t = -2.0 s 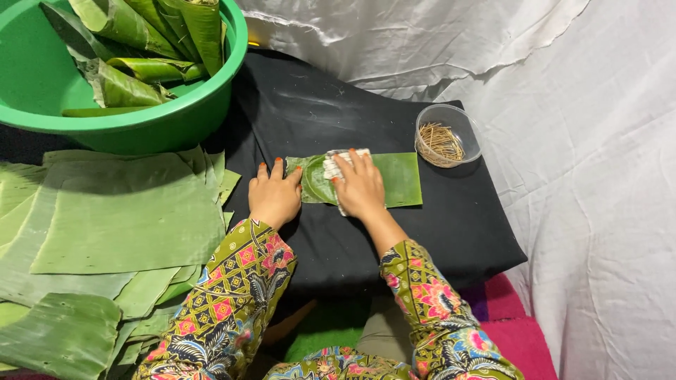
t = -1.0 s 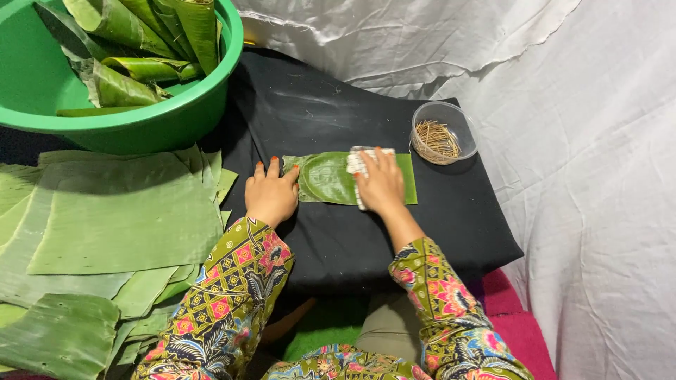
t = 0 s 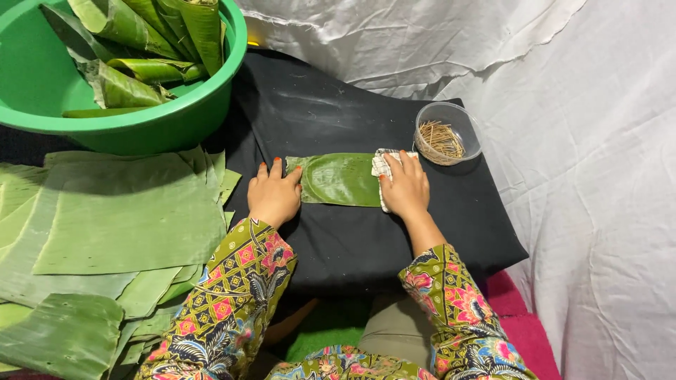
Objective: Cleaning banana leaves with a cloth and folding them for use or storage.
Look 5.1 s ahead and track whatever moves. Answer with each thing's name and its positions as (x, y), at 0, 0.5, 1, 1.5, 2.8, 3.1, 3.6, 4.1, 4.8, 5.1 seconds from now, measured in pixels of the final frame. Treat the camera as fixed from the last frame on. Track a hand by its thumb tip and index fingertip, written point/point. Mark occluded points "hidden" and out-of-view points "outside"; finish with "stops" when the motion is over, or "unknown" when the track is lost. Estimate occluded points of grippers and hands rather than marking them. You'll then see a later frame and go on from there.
white checkered cloth: (390, 172) (345, 169) (366, 171) (373, 168) (466, 196) (467, 193) (475, 201) (472, 207) stops
narrow green banana leaf piece: (353, 178) (353, 178) (351, 179) (351, 179) (360, 178) (361, 175) (361, 174) (361, 171) (363, 184) (362, 192)
left hand: (298, 187)/(298, 172) (296, 187)/(296, 173) (298, 187)/(298, 172) (297, 187)/(297, 172) (312, 203)/(305, 173) (303, 192)/(306, 176) (306, 180)/(307, 176) (306, 171)/(309, 166) (287, 156)/(294, 151) (308, 172)/(294, 151)
right hand: (384, 179)/(386, 157) (335, 176)/(339, 153) (359, 180)/(357, 158) (364, 174)/(370, 153) (457, 201)/(460, 180) (458, 197)/(462, 178) (431, 203)/(441, 177) (416, 196)/(415, 189) (440, 171)/(437, 168) (430, 174)/(428, 172)

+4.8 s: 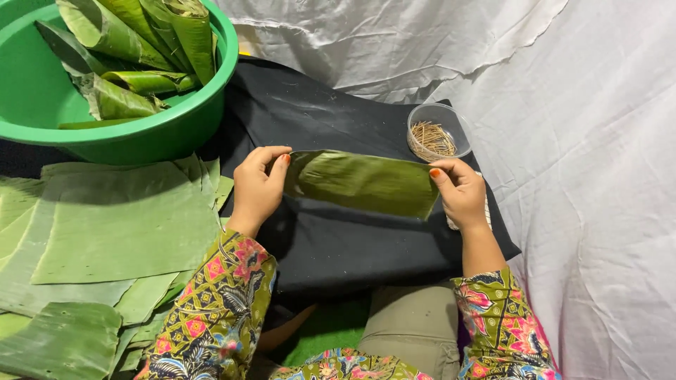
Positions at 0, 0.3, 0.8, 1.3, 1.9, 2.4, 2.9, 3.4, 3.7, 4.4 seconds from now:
narrow green banana leaf piece: (359, 184) (358, 192) (354, 199) (345, 191) (339, 186) (322, 184) (325, 191) (342, 198) (346, 197) (345, 189)
left hand: (284, 159)/(291, 153) (305, 174)/(290, 154) (293, 194)/(283, 171) (294, 183)/(271, 158) (290, 168)/(272, 159) (277, 170)/(276, 167) (302, 188)/(292, 148) (307, 195)/(332, 168) (311, 202)/(341, 180) (312, 189)/(320, 172)
right hand: (433, 169)/(430, 167) (424, 173)/(422, 171) (411, 187)/(412, 181) (401, 189)/(405, 183) (388, 197)/(393, 190) (367, 207)/(376, 202) (365, 213)/(373, 192) (364, 204)/(370, 200) (395, 158)/(373, 194) (369, 174)/(369, 169)

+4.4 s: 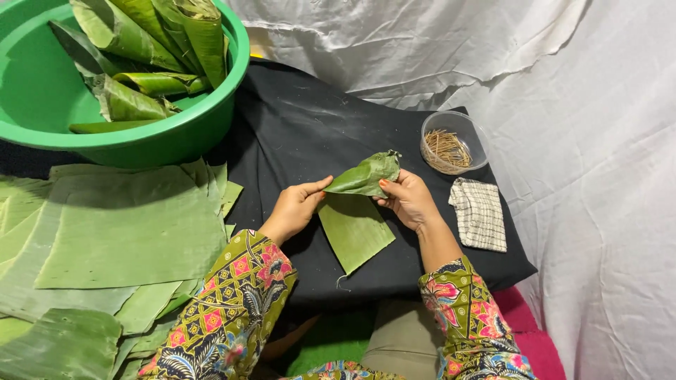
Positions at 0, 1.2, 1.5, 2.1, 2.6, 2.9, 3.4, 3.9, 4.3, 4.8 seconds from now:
narrow green banana leaf piece: (356, 197) (355, 196) (354, 196) (359, 196) (361, 196) (364, 197) (364, 198) (361, 184) (339, 177) (343, 176)
left hand: (322, 196)/(331, 179) (313, 193)/(325, 180) (310, 196)/(321, 185) (338, 277)/(354, 231) (343, 249)/(353, 228) (337, 203)/(337, 207) (339, 260)/(360, 219) (334, 205)/(347, 192) (316, 177)/(322, 183) (315, 174)/(322, 177)
right hand: (381, 182)/(381, 177) (366, 185)/(365, 154) (370, 184)/(373, 149) (371, 185)/(373, 147) (371, 186)/(370, 149) (372, 188)/(370, 151) (371, 188)/(369, 153) (371, 190)/(367, 156) (371, 193)/(363, 165) (380, 193)/(369, 161)

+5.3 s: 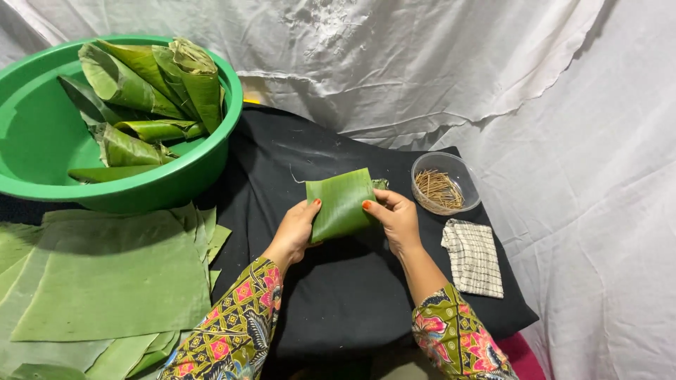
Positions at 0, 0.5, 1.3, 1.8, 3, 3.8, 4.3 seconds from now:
narrow green banana leaf piece: (341, 204) (348, 198) (352, 195) (357, 201) (339, 209) (347, 210) (349, 205)
left hand: (317, 200)/(321, 202) (323, 201)/(327, 210) (334, 203)/(337, 198) (364, 232)/(351, 205) (333, 234)/(345, 221) (350, 222)/(352, 205) (348, 213)/(347, 210)
right hand: (364, 205)/(368, 192) (369, 194)/(380, 182) (372, 198)/(386, 168) (370, 203)/(381, 173) (361, 222)/(358, 215) (354, 217)/(360, 193) (349, 217)/(357, 198)

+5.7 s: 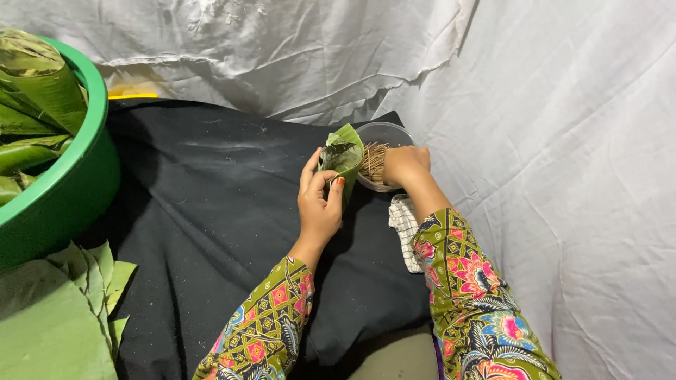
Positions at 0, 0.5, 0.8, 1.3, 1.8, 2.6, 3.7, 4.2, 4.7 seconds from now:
narrow green banana leaf piece: (341, 164) (330, 162) (327, 161) (325, 162) (327, 163) (336, 176) (333, 173) (332, 168) (349, 162)
thin wooden toothpick: hidden (340, 166) (334, 172) (331, 174) (334, 176) (337, 181) (334, 184) hidden hidden
left hand: (337, 177)/(341, 178) (328, 177)/(330, 175) (324, 177)/(328, 173) (325, 179)/(330, 175) (324, 177)/(328, 174) (329, 183)/(335, 182) (328, 188)/(333, 184) (329, 186)/(333, 181) (345, 198)/(304, 146)
right hand: (392, 171)/(395, 170) (354, 165)/(345, 164) (347, 172)/(340, 172) (343, 175)/(336, 175) (340, 175)/(343, 175) (339, 180)/(355, 177) (337, 185)/(353, 182) (336, 183)/(356, 165) (328, 198)/(373, 136)

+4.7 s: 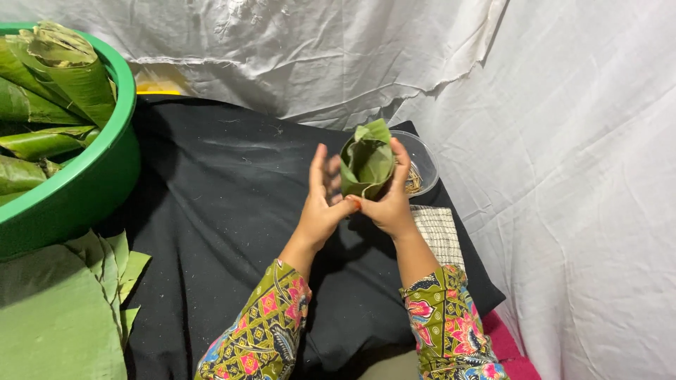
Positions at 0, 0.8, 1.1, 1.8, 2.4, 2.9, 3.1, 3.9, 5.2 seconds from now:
narrow green banana leaf piece: (365, 166) (382, 174) (390, 170) (308, 149) (56, 72) (54, 73) (59, 97) (94, 120) (28, 147)
left hand: (358, 201)/(321, 147) (361, 228)/(371, 197) (358, 211)/(362, 174) (261, 193)/(265, 161) (9, 127)/(31, 85) outside/(23, 82) (13, 75)/(41, 92) (53, 111)/(40, 99) outside
right hand: (342, 200)/(391, 141) (364, 197)/(417, 143) (388, 194)/(426, 141) (366, 138)/(346, 110) (117, 44)/outside (88, 74)/(99, 29) (93, 92)/(104, 45) (118, 99)/(109, 66) (72, 149)/(40, 105)

